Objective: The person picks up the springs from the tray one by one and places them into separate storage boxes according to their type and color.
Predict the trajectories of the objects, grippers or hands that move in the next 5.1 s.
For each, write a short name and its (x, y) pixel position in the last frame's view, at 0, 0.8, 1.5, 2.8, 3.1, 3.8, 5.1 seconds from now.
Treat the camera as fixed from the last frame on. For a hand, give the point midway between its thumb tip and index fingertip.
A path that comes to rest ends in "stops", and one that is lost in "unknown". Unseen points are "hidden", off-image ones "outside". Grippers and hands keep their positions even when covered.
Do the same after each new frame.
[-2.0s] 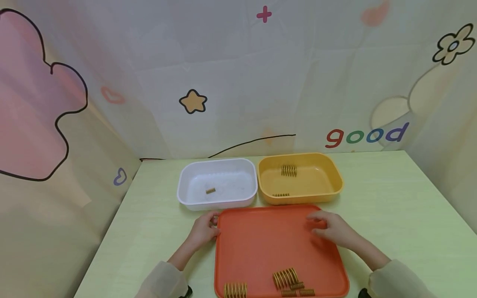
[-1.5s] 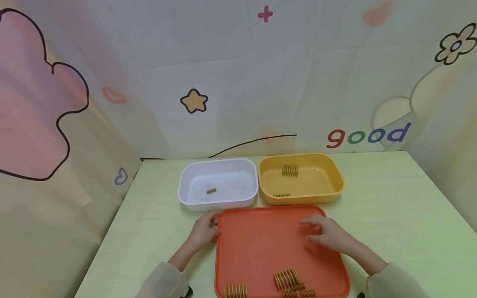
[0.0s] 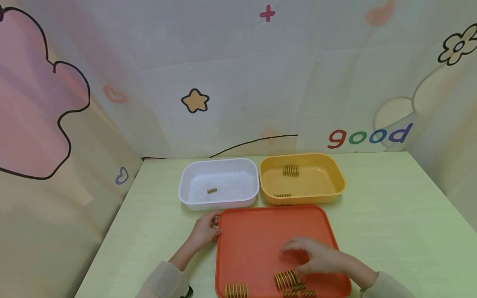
large gold coil spring: (286, 279) (286, 279) (287, 279) (286, 275) (285, 272) (284, 261) (285, 239)
right hand: (287, 254) (286, 264) (287, 270) (286, 266) (286, 263) (285, 254) (285, 233)

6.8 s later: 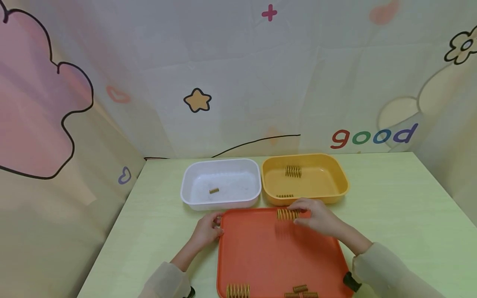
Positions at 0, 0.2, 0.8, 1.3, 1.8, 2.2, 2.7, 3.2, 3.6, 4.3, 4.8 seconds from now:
large gold coil spring: (288, 214) (288, 212) (287, 203) (288, 197) (287, 192) (287, 189) (286, 185) (285, 182) stops
right hand: (289, 211) (290, 208) (289, 201) (288, 196) (289, 191) (288, 187) (287, 183) (287, 180) stops

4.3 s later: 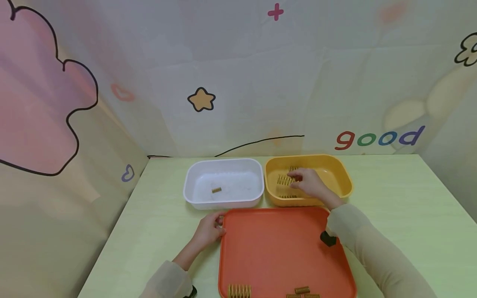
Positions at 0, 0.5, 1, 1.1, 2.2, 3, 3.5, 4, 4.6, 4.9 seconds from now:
right hand: (287, 178) (289, 178) (288, 178) (289, 178) (289, 181) (290, 177) (290, 177) (290, 179) (286, 184) (283, 188)

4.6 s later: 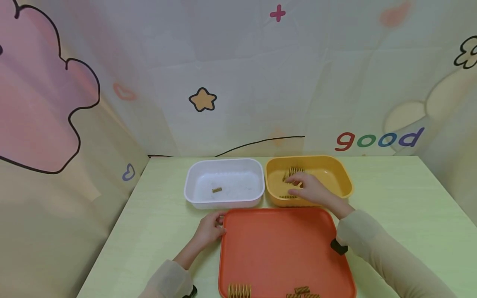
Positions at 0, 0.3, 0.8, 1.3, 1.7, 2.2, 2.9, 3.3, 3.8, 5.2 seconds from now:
right hand: (286, 184) (284, 188) (280, 194) (278, 199) (276, 204) (273, 208) (269, 216) (266, 220) (264, 226) (257, 243)

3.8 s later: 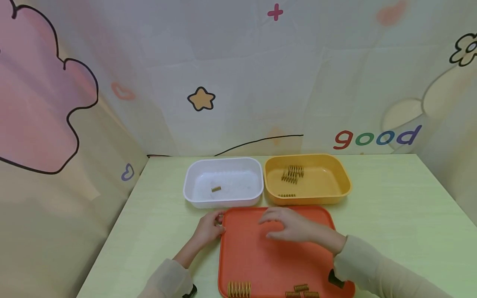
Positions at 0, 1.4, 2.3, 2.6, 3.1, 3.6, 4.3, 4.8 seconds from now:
right hand: (263, 224) (257, 241) (253, 253) (251, 256) (248, 263) (244, 271) (241, 277) (243, 279)

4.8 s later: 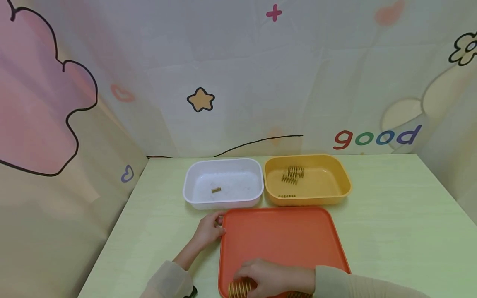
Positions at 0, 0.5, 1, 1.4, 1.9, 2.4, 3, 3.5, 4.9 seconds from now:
large gold coil spring: (241, 289) (242, 288) (241, 283) (243, 281) (245, 271) (246, 266) (248, 254) (250, 246) (257, 225)
right hand: (243, 280) (245, 278) (246, 274) (247, 272) (249, 262) (249, 257) (251, 247) (252, 240) (258, 220)

